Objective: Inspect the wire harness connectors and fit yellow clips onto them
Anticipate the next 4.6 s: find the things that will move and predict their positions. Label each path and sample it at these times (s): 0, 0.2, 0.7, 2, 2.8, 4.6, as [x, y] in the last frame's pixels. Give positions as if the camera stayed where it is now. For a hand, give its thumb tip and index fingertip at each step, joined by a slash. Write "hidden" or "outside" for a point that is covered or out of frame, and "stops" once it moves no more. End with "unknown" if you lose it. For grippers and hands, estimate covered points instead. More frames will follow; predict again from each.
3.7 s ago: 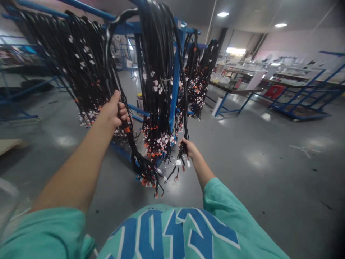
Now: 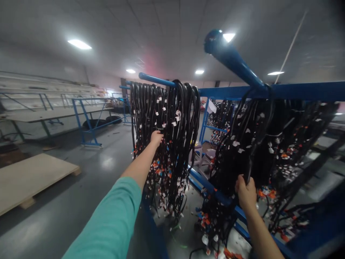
single black wire harness: [254, 147] [251, 148] [243, 148] [240, 126] stops
left hand: [165, 132]/[163, 132] [167, 128]/[165, 124] [167, 121]/[168, 125] outside outside [191, 208]/[190, 205]
right hand: [238, 176]/[239, 178] [233, 173]/[235, 176] [229, 170]/[232, 174] outside outside outside

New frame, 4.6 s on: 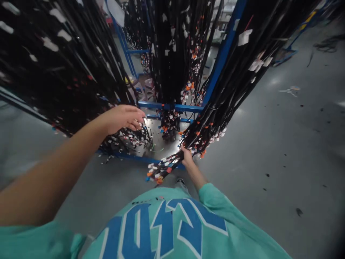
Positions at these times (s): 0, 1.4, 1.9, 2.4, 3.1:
tied bundle of black wire harnesses: [240, 76] hidden [242, 60] [242, 57] [232, 55]
left hand: [145, 116]/[144, 118] [177, 131]/[175, 128] [213, 108]/[208, 98] [215, 106]/[213, 100] [217, 106]/[214, 103]

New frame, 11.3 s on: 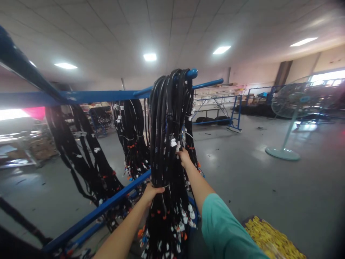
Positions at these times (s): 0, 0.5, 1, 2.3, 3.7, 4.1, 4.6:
tied bundle of black wire harnesses: [170, 158] [174, 149] [170, 143] [177, 140] [171, 146] [159, 140] [150, 137]
left hand: [165, 189]/[163, 182] [176, 183]/[174, 177] [175, 179]/[173, 173] [177, 184]/[174, 175] [171, 197]/[172, 185] [159, 181]/[158, 173] [143, 172]/[142, 164]
right hand: [175, 149]/[176, 147] [181, 148]/[181, 145] [180, 147]/[180, 143] outside [162, 148]/[162, 142] [147, 120]/[150, 114] unknown

